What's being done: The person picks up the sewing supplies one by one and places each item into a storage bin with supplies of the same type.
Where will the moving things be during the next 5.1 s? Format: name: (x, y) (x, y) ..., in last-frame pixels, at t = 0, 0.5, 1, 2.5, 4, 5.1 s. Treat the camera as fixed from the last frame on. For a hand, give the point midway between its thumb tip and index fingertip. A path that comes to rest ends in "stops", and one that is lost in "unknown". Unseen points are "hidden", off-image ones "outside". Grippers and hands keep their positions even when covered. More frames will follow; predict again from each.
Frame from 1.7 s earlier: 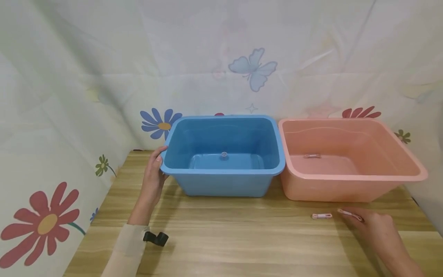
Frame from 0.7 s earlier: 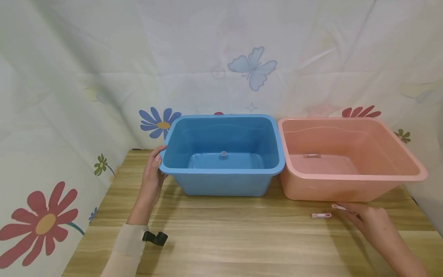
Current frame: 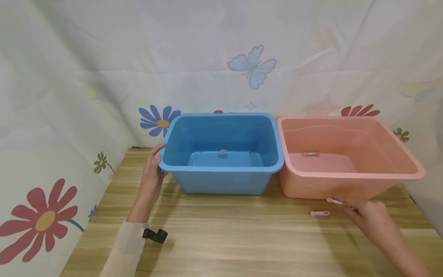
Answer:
small pink thread snips: (339, 203) (336, 201) (338, 199) (332, 183) (336, 168) (330, 150)
right hand: (328, 199) (324, 197) (327, 195) (323, 183) (323, 167) (319, 152)

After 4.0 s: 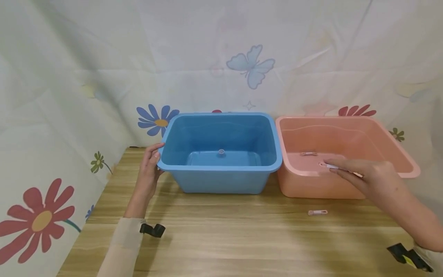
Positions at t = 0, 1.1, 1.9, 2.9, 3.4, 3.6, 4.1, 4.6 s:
small pink thread snips: (334, 167) (328, 149) (329, 131) (320, 139) (314, 161) stops
right hand: (321, 166) (317, 151) (318, 135) (315, 133) (317, 132) (322, 132) (327, 149) (330, 175)

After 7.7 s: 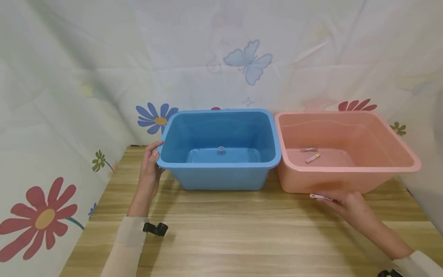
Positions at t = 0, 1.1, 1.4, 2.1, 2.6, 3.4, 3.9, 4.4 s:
small pink thread snips: (322, 198) (321, 184) (323, 183) (333, 163) (333, 150) (333, 132) (332, 122) (328, 116)
right hand: (312, 196) (310, 185) (311, 184) (319, 165) (324, 153) (323, 137) (318, 128) (316, 122)

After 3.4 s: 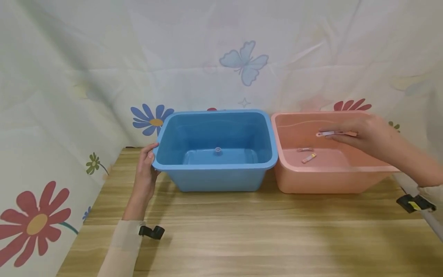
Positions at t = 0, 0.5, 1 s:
small pink thread snips: (329, 133) (328, 123) (324, 117)
right hand: (319, 138) (314, 128) (312, 122)

